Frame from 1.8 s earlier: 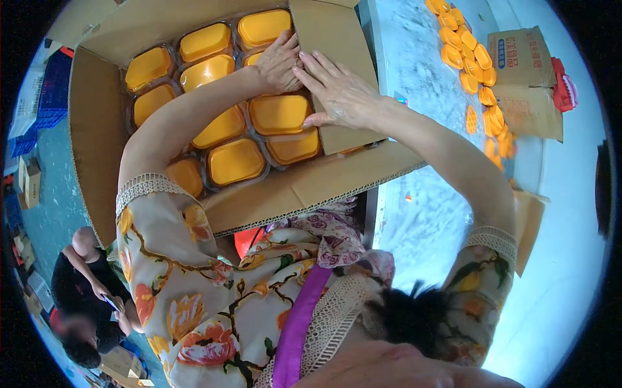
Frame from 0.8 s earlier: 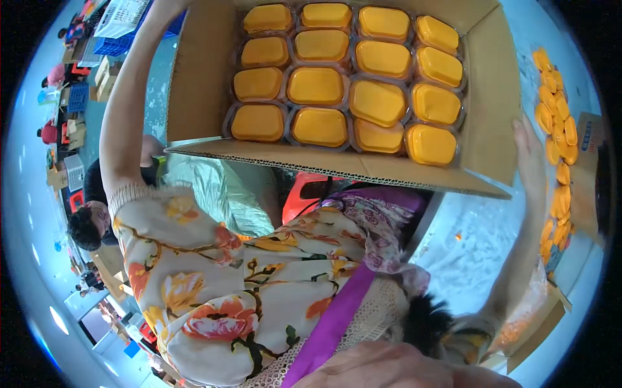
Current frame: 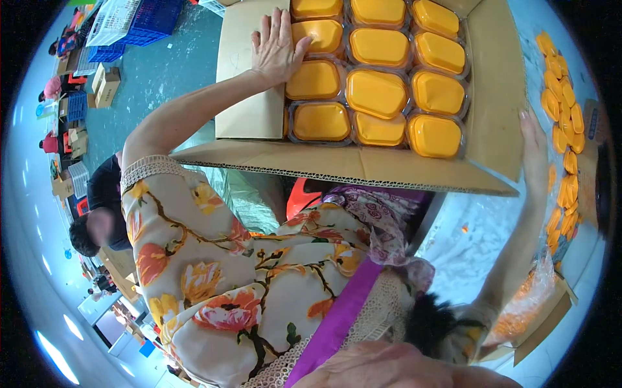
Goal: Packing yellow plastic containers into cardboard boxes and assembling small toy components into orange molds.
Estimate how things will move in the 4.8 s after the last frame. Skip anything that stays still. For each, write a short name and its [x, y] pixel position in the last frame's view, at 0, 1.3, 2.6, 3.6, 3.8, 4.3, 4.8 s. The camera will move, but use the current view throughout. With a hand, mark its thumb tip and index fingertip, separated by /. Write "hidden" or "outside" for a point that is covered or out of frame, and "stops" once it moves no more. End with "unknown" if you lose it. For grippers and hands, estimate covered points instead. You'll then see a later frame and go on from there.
large cardboard box of yellow containers: [364, 87] [352, 109] [351, 92] [397, 74] stops
orange tray with round holes: hidden hidden hidden hidden outside outside [569, 238]
left hand: [310, 41]/[284, 11] [327, 61]/[332, 28] [343, 107]/[379, 84] [367, 85]/[390, 63] [399, 32]/[416, 18] [515, 221]/[520, 224] [547, 142]/[550, 138]
right hand: [524, 110]/[518, 98] [437, 121]/[425, 76] [509, 126]/[522, 90] [456, 251]/[468, 245] [454, 254]/[464, 251] [471, 289]/[474, 289] [513, 251]/[511, 256]

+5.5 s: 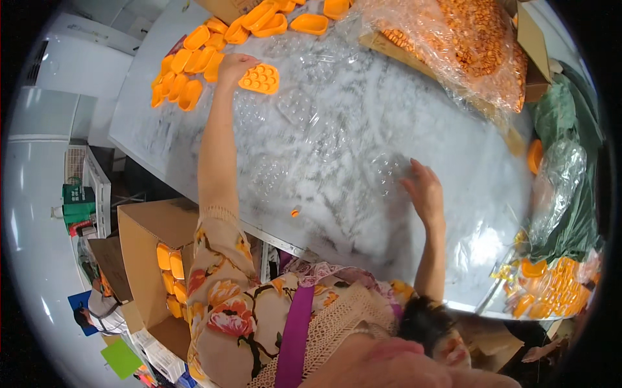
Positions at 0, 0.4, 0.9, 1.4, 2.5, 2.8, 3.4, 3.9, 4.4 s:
orange tray with round holes: [259, 79] [373, 145] [439, 178] [448, 169] stops
orange plastic container: hidden hidden hidden [381, 201] [410, 239] [409, 233] [414, 222] [408, 223] [405, 228]
orange plastic container: hidden hidden hidden [370, 192] [403, 222] [401, 218] [402, 207] [397, 208] [394, 213]
clear plastic blister tray: [391, 177] [397, 174] [405, 171] stops
left hand: [258, 62]/[257, 63] [375, 119]/[375, 118] [308, 25]/[304, 27] [358, 189]/[366, 180] [404, 229]/[415, 189] [402, 219]/[411, 186] [403, 199]/[405, 174] [400, 204]/[401, 179] [393, 207]/[398, 181]
right hand: [404, 183]/[415, 161] [370, 163]/[382, 124] [437, 189]/[455, 173] [376, 206]/[385, 203] [396, 238]/[398, 218] [395, 234]/[395, 215] [409, 221]/[399, 219] [401, 222]/[393, 220] [400, 229]/[392, 227]

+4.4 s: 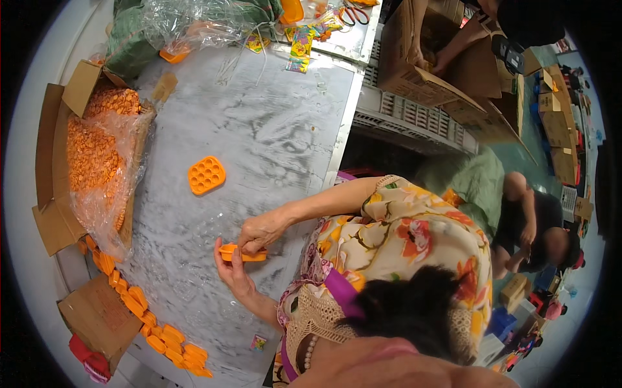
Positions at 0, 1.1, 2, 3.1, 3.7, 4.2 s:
orange plastic container: [241, 255] [216, 262] [226, 246] [211, 239] [228, 233] [228, 233]
orange plastic container: [241, 250] [218, 255] [228, 238] [236, 200] [237, 202] [234, 209]
left hand: [235, 251]/[219, 240] [221, 252]/[204, 245] [235, 246]/[216, 231] [210, 241]/[197, 242] [212, 273]/[203, 270] [215, 346]/[211, 352]
right hand: [249, 251]/[253, 252] [228, 255]/[231, 256] [243, 244]/[241, 240] [257, 203]/[249, 206] [254, 199]/[252, 200] [248, 158]/[238, 155]

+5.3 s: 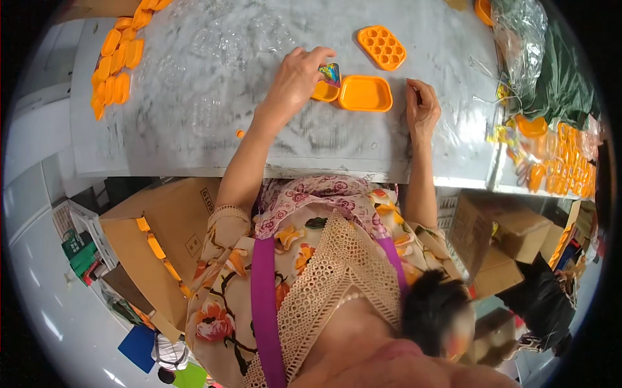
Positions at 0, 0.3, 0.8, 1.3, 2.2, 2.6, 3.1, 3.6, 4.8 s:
orange plastic container: [324, 90] [324, 90] [306, 77] [297, 77] [311, 77] stops
bunch of yellow sachets: hidden hidden hidden [482, 214] [496, 231] [520, 219] [384, 117] [392, 126] [424, 115]
yellow sachet: hidden hidden hidden hidden hidden hidden [354, 94] [318, 80] [310, 79]
left hand: [324, 74]/[333, 58] [316, 80]/[326, 71] [303, 80]/[305, 65] [277, 73]/[276, 61] [277, 58]/[278, 47] [388, 120]/[394, 102] [345, 91]/[346, 82] [304, 93]/[312, 87] [362, 87]/[364, 74]
right hand: [411, 88]/[411, 82] [408, 86]/[408, 80] [540, 249]/[544, 242] [474, 212]/[482, 208] [502, 236]/[501, 236] [522, 226]/[524, 219] [393, 117]/[385, 111] [403, 124]/[393, 118] [432, 122]/[426, 115]

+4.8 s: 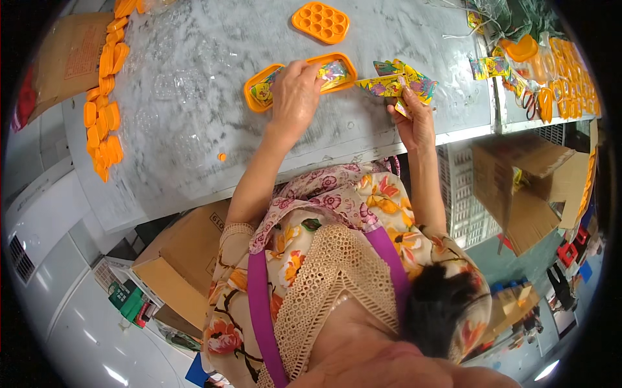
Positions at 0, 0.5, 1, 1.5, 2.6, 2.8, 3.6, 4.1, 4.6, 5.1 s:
bunch of yellow sachets: [398, 83] [405, 76] [421, 75] [409, 74] [406, 80] stops
yellow sachet: hidden [330, 41] [327, 74] [339, 74] stops
orange plastic container: hidden hidden hidden hidden [73, 112] [282, 80] [284, 106] [284, 105] [284, 18] [270, 3]
orange plastic container: hidden hidden hidden hidden hidden [283, 85] [284, 112] [283, 111] [268, 60] [230, 82]
orange plastic container: hidden hidden hidden hidden hidden hidden hidden [271, 119] [260, 69] [224, 89]
orange plastic container: hidden hidden hidden hidden hidden hidden hidden [251, 133] [245, 80] [219, 96]
left hand: [321, 77]/[318, 63] [319, 54]/[314, 50] [320, 78]/[315, 72] [171, 139]/[160, 136] [91, 137]/[84, 139] [250, 110]/[257, 93] [288, 116]/[277, 80] [284, 120]/[272, 79] [251, 55]/[249, 32] [217, 85]/[208, 65]
right hand: [407, 89]/[401, 83] [411, 82]/[404, 76] [419, 79]/[414, 74] [422, 68]/[426, 65] [389, 56]/[393, 39] [293, 100]/[288, 62] [297, 125]/[289, 110] [299, 119]/[291, 117] [309, 11]/[304, 16] [250, 64]/[249, 50]

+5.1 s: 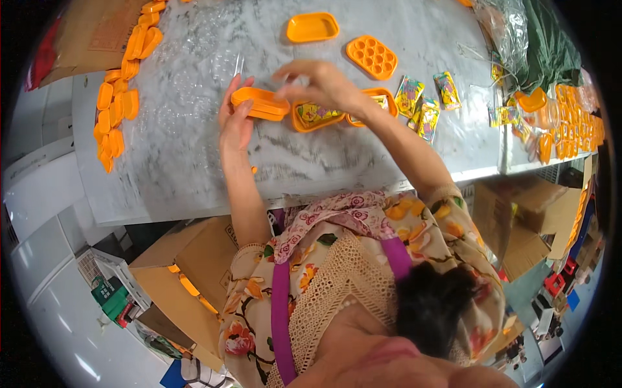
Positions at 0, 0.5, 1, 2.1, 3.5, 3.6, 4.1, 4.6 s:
yellow sachet: hidden hidden hidden hidden [376, 110] [323, 80] [295, 62] [295, 70]
orange plastic container: [260, 100] [293, 106] [288, 107] [249, 140] [249, 140] [249, 140] [249, 140] hidden
orange plastic container: [259, 107] [289, 114] [284, 114] [302, 110] [344, 78] stops
orange plastic container: [259, 113] [285, 120] [281, 119] [298, 116] [321, 91] stops
left hand: [250, 101]/[241, 79] [290, 114]/[284, 78] [286, 111]/[275, 81] [302, 113]/[280, 82] [371, 104]/[370, 88] [320, 82]/[315, 67] [289, 55]/[291, 46] [291, 67]/[295, 61]
right hand: [288, 87]/[288, 73] [298, 113]/[294, 114] [297, 104]/[297, 110] [305, 131]/[312, 124] [436, 129]/[435, 115] [506, 147]/[505, 135] [525, 214]/[522, 213] [515, 291]/[512, 292]

